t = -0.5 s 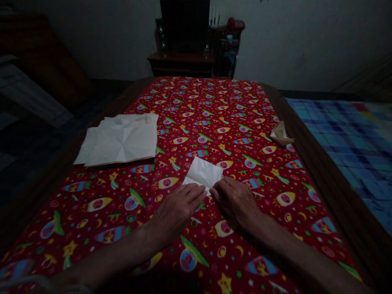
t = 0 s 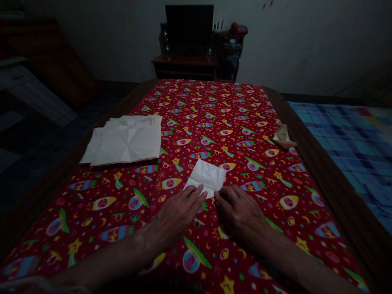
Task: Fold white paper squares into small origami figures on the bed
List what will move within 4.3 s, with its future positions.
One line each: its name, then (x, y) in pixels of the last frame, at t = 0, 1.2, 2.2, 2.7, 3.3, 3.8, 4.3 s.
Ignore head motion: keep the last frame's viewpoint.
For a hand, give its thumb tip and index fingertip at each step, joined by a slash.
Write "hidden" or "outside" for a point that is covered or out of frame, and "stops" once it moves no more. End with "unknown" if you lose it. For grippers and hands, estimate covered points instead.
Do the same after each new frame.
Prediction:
white folded origami paper: (205, 180) (207, 188) (207, 188) (206, 186) stops
left hand: (191, 207)/(206, 194) (194, 193)/(204, 186) (186, 202)/(206, 194) (185, 201)/(206, 193) (184, 206)/(208, 196) (181, 209)/(208, 197) (187, 204)/(208, 197)
right hand: (219, 205)/(214, 196) (226, 193)/(235, 210) (225, 225)/(208, 212) (214, 194)/(218, 197) (213, 189)/(219, 192) stops

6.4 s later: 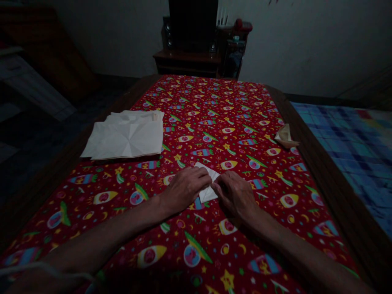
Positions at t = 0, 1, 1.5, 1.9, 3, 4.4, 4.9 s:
white folded origami paper: (206, 182) (208, 181) (209, 183) (209, 181) (210, 184) (215, 204) (213, 203)
left hand: (207, 184)/(207, 186) (198, 214)/(207, 202) (198, 214)/(210, 201) (194, 213)/(206, 200) (197, 213)/(210, 193) (213, 225)/(215, 195) (212, 236)/(218, 201)
right hand: (215, 184)/(218, 187) (212, 210)/(202, 193) (225, 217)/(221, 192) (209, 223)/(204, 194) (229, 210)/(228, 190) (240, 193)/(237, 195) (231, 192)/(232, 193)

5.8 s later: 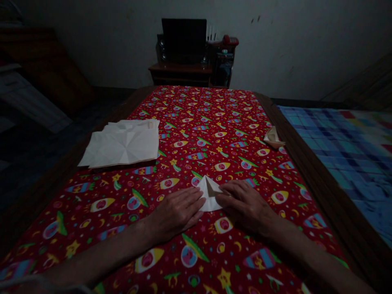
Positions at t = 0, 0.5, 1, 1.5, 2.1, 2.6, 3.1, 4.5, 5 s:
left hand: (201, 212)/(207, 202) (197, 203)/(199, 204) (195, 194)/(193, 199) (198, 207)/(211, 198) (190, 207)/(206, 199) (175, 209)/(193, 202) (177, 200)/(191, 198) (188, 208)/(194, 202) (199, 192)/(197, 177)
right hand: (227, 206)/(219, 200) (223, 201)/(221, 202) (222, 193)/(224, 197) (222, 192)/(224, 195) (223, 207)/(216, 198) (232, 206)/(226, 199) (231, 204)/(226, 200) (217, 206)/(212, 195) (211, 184)/(207, 189)

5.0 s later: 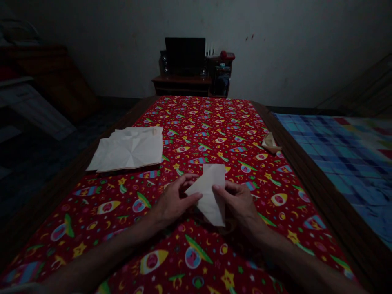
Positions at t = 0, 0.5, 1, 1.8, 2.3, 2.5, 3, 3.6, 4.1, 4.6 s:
white folded origami paper: (210, 193) (205, 207) (207, 206) (205, 200) (203, 196) stops
left hand: (202, 193)/(200, 180) (203, 194)/(200, 193) (211, 203)/(206, 202) (202, 220)/(203, 209) (192, 207)/(188, 214) (190, 203)/(185, 210) (193, 207)/(203, 196) (185, 222)/(209, 207) (180, 225)/(196, 209) (192, 214)/(199, 204)
right hand: (213, 186)/(209, 191) (236, 200)/(230, 195) (231, 209)/(219, 198) (226, 211)/(220, 209) (220, 200)/(221, 201) (218, 195)/(220, 196) (218, 195)/(220, 196) (219, 211)/(207, 197) (225, 224)/(218, 202) (226, 211)/(216, 200)

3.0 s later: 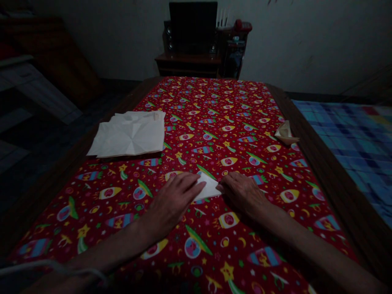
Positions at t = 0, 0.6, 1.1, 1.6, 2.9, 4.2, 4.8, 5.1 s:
white folded origami paper: (205, 188) (205, 186) (206, 188) (207, 188) (208, 157) (203, 152) (203, 148) (208, 158)
left hand: (194, 199)/(206, 188) (186, 212)/(211, 199) (181, 215)/(197, 200) (193, 206)/(201, 196) (199, 160)/(201, 146) (206, 155)/(199, 140) (205, 158)/(204, 160) (201, 161)/(206, 149)
right hand: (221, 187)/(224, 188) (222, 204)/(209, 190) (228, 217)/(221, 195) (230, 205)/(219, 192) (218, 169)/(216, 169) (218, 163)/(213, 159) (214, 163)/(210, 162) (220, 158)/(219, 162)

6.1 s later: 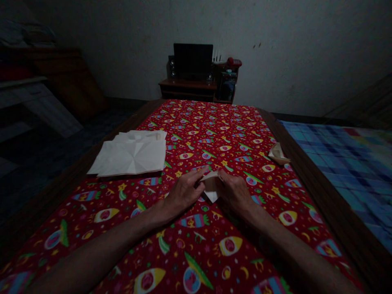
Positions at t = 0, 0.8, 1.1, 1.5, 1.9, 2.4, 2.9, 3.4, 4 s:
left hand: (200, 182)/(210, 166) (210, 191)/(217, 186) (207, 194)/(216, 191) (207, 202)/(213, 202) (203, 203)/(215, 205) (209, 203)/(216, 194) (209, 193)/(214, 192) (211, 185)/(209, 188) (209, 183)/(202, 184)
right hand: (218, 183)/(216, 180) (228, 196)/(222, 186) (228, 198)/(222, 188) (226, 199)/(220, 191) (226, 205)/(218, 198) (224, 202)/(219, 196) (226, 194)/(223, 194) (227, 187)/(227, 193) (226, 187)/(229, 191)

